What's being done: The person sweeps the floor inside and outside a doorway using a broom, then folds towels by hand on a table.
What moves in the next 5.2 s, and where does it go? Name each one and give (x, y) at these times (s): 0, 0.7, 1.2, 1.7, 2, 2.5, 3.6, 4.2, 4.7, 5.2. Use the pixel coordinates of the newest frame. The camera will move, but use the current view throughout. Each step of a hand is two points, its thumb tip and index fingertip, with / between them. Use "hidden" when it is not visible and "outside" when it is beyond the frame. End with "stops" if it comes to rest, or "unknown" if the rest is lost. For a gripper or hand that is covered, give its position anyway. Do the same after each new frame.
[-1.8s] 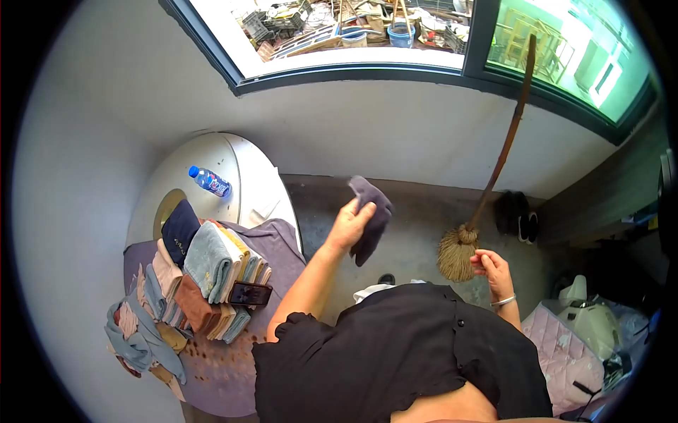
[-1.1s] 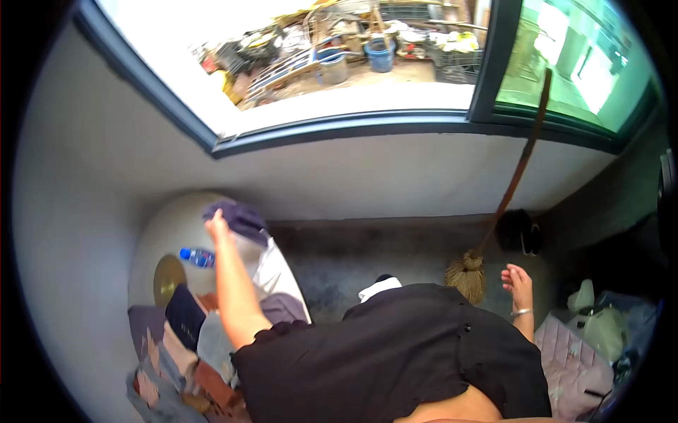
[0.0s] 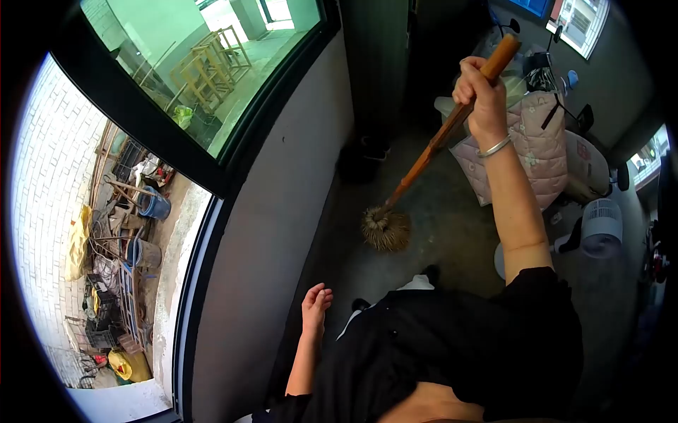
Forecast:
straw broom with wooden handle: (422, 164) (507, 205) (448, 121) (439, 103) (466, 115) (510, 163) (498, 184) (463, 120) (433, 96) (455, 101)
left hand: (323, 290)/(323, 284) (504, 199)/(508, 189) (437, 105)/(432, 101) (431, 81)/(427, 77) (467, 88)/(465, 82) (533, 137)/(533, 129) (510, 166)/(509, 158) (467, 97)/(461, 91) (429, 76)/(421, 74) (457, 77)/(452, 71)

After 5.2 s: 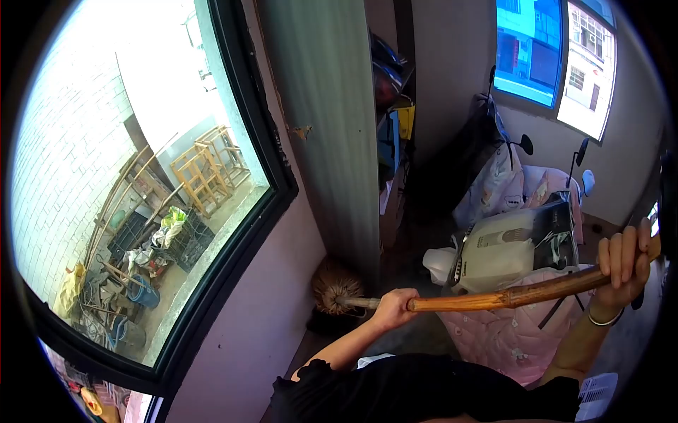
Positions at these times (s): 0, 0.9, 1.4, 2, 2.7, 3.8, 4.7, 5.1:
straw broom with wooden handle: (429, 305) outside hidden hidden hidden hidden hidden hidden
left hand: (421, 308)/(415, 300) outside outside unknown

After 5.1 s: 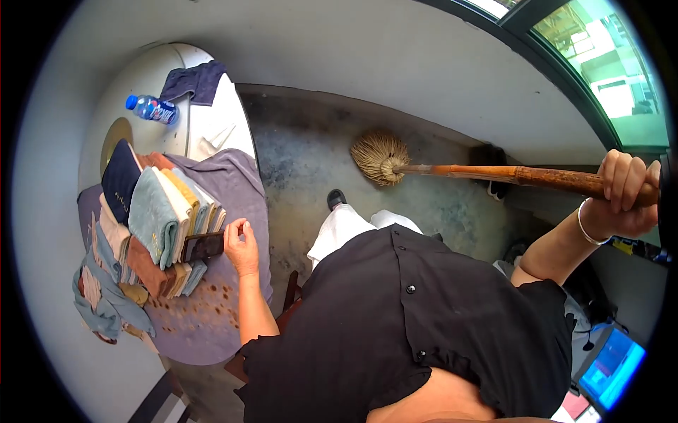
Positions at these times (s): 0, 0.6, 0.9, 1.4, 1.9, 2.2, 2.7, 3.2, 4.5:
straw broom with wooden handle: (466, 172) (478, 159) (480, 162) (527, 191) (521, 191) (496, 199) (495, 155) (503, 135) (594, 183)
left hand: (246, 225)/(244, 222) (251, 203)/(250, 199) (263, 194)/(263, 192) (307, 206)/(306, 205) (342, 201)/(338, 198) (341, 224)/(335, 220) (333, 170)/(329, 166) (330, 166)/(325, 163) (360, 135)/(357, 133)
right hand: (657, 220)/(652, 171) (614, 155)/(605, 122) (617, 174)/(603, 137) (620, 207)/(611, 187) (619, 205)/(608, 183) (617, 181)/(610, 162) (610, 110)/(601, 94) (617, 132)/(607, 110) (632, 237)/(629, 223)

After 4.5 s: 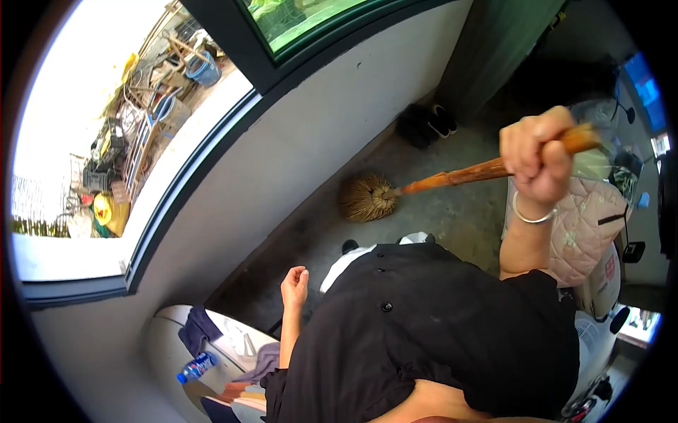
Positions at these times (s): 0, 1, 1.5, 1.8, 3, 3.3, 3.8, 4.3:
straw broom with wooden handle: (440, 180) (554, 231) (597, 243) (597, 247) (594, 120) (580, 96) (587, 92) (588, 86)
left hand: (305, 272)/(303, 270) (371, 231)/(367, 228) (388, 230)/(384, 225) (396, 228)/(392, 223) (441, 70)/(438, 70) outside outside (448, 1)/outside

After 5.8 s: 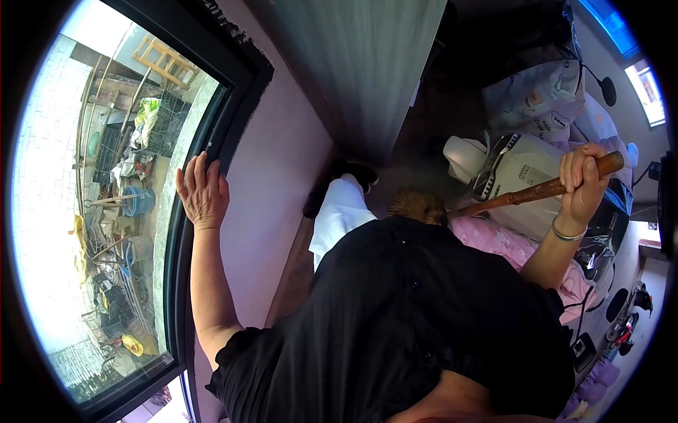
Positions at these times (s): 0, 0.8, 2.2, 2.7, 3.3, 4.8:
straw broom with wooden handle: (493, 203) hidden (489, 212) (495, 213) (498, 197) (418, 331)
left hand: (219, 177)/(214, 161) (220, 176)/(215, 160) (219, 176)/(215, 160) (219, 176)/(214, 160) (219, 178)/(214, 162) (334, 382)/(334, 382)

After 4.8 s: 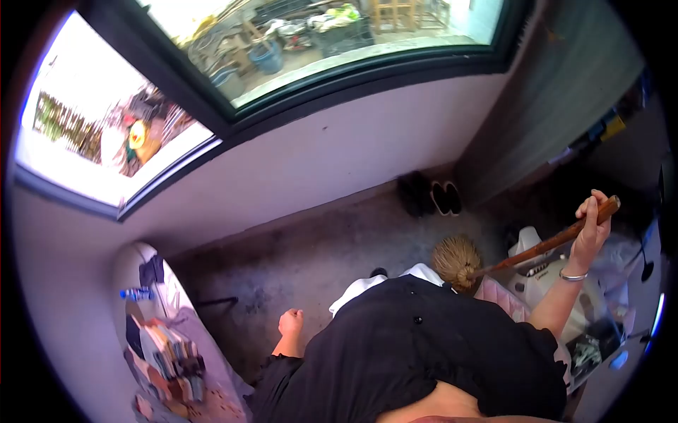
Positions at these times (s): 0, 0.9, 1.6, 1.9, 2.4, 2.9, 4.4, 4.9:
straw broom with wooden handle: (514, 260) (411, 352) (231, 279) (234, 218) (230, 206) (244, 208) (227, 373) (230, 412)
left hand: (301, 311)/(298, 312) (355, 358)/(353, 358) (349, 369)/(350, 368) (386, 347)/(388, 347) (416, 330)/(417, 328) (390, 359)/(391, 356) (430, 360)/(431, 357) (380, 398)/(381, 394)
right hand: (592, 199)/(592, 192) (622, 290)/(604, 218) (192, 195)/(182, 195) (164, 131)/(164, 132) (143, 133)/(141, 133) (148, 118)/(148, 113) (162, 370)/(162, 372) (210, 419)/(212, 419)

